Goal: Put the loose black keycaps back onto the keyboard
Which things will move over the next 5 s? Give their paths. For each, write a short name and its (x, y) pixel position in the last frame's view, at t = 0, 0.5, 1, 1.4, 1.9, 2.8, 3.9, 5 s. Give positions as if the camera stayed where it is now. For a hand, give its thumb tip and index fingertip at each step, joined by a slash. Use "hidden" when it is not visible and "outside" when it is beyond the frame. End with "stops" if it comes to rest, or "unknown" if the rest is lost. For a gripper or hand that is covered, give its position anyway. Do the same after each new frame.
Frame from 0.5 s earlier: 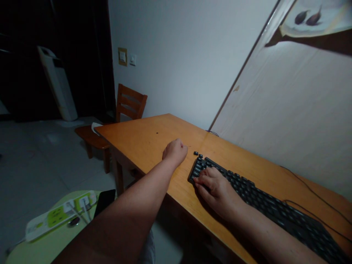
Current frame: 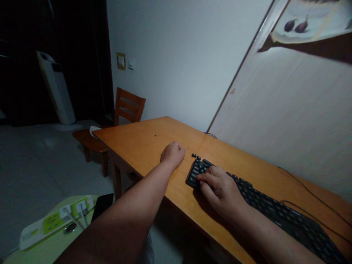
small black keycap: (194, 155) (194, 155) (194, 155) (193, 155) (194, 154) (190, 149) (192, 151) (200, 185)
left hand: (181, 150)/(180, 152) (180, 150)/(180, 152) (180, 150)/(179, 152) (180, 150)/(180, 152) (181, 150)/(180, 152) (185, 150)/(186, 148) (192, 150)/(190, 152) (192, 151)/(190, 152)
right hand: (203, 184)/(195, 182) (207, 167)/(203, 168) (197, 153)/(197, 154) (195, 157)/(194, 157) (196, 153)/(198, 155) (192, 151)/(193, 151) (194, 154)/(193, 151) (203, 187)/(203, 188)

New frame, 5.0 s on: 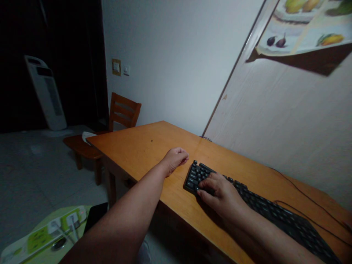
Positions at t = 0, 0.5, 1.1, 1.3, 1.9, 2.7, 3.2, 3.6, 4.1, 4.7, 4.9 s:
small black keycap: (195, 162) (195, 162) (195, 162) (195, 162) (195, 162) (192, 159) (188, 154) (190, 155) (205, 190) stops
right hand: (201, 191)/(201, 193) (201, 191)/(205, 194) (202, 191)/(204, 195) (202, 191)/(204, 195) (211, 180)/(204, 181) (194, 159)/(193, 158) (189, 158)/(190, 154) (190, 157)/(190, 156) (209, 193)/(208, 192) (208, 196)/(205, 195) (209, 197)/(205, 195)

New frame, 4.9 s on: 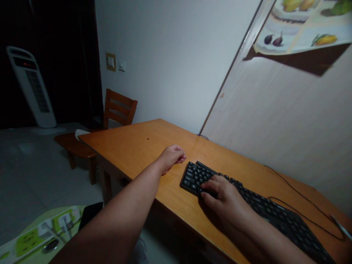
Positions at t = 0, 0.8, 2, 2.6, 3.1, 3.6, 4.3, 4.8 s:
right hand: (206, 194)/(202, 193) (204, 194)/(203, 195) (204, 188)/(205, 196) stops

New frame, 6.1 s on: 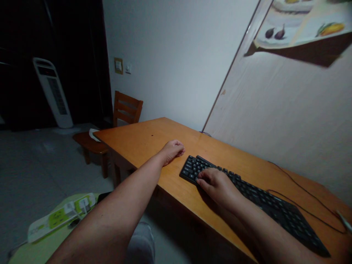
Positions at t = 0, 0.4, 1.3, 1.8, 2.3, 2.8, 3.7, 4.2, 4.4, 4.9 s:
long black spacebar keycap: (206, 161) (206, 161) (206, 161) (206, 161) (206, 161) (206, 161) (214, 168) (213, 186) stops
left hand: (184, 150)/(183, 148) (184, 150)/(183, 148) (184, 150)/(183, 148) (183, 150)/(182, 147) (188, 145)/(187, 144) (192, 148)/(191, 148) (203, 145)/(201, 145) (212, 163)/(211, 155) (211, 173)/(215, 159) (209, 188)/(214, 162)
right hand: (200, 181)/(199, 182) (200, 182)/(199, 181) (205, 185)/(200, 183) (223, 169)/(214, 163) (237, 167)/(234, 169) (209, 162)/(210, 162) (220, 174)/(220, 175) (220, 192)/(226, 197) (219, 194)/(222, 197) (219, 194)/(221, 195)

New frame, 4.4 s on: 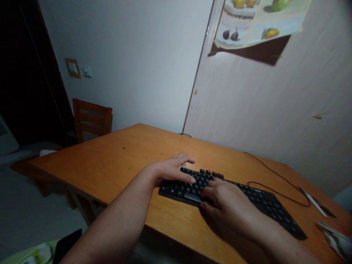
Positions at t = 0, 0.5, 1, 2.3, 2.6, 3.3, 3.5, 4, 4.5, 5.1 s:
left hand: (193, 183)/(196, 165) (193, 201)/(196, 167) (193, 199)/(195, 168) (191, 198)/(192, 167) (194, 201)/(195, 167) (183, 148)/(180, 141) (174, 130)/(170, 130) (174, 128)/(170, 129) (177, 129)/(173, 129) (180, 131)/(176, 130)
right hand: (205, 205)/(209, 208) (205, 205)/(207, 205) (207, 204)/(207, 207) (209, 202)/(211, 212) (218, 193)/(212, 196) (216, 198)/(210, 204) (216, 196)/(210, 200) (230, 165)/(226, 165) (205, 170)/(205, 170) (204, 171)/(202, 170)

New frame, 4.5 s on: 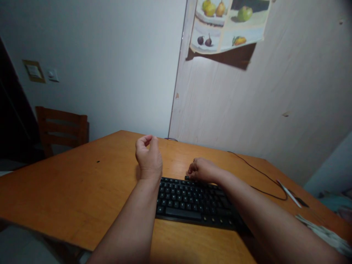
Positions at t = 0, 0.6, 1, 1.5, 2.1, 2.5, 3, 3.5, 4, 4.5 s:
small black keycap: (187, 177) (186, 177) (201, 191) (206, 216) stops
left hand: (155, 137)/(151, 137) (159, 139)/(155, 138) (159, 139)/(155, 138) (160, 140)/(156, 139) (161, 140)/(156, 139) (161, 140)/(157, 139) (160, 142)/(157, 141) (161, 142)/(158, 141) stops
right hand: (190, 178)/(190, 177) (190, 178)/(188, 177) (203, 194)/(203, 194) (212, 219)/(216, 225) (210, 220)/(215, 232) (215, 233)/(204, 218) (214, 197)/(208, 194) (196, 179)/(195, 178) (195, 177)/(194, 176) (195, 173)/(196, 175)

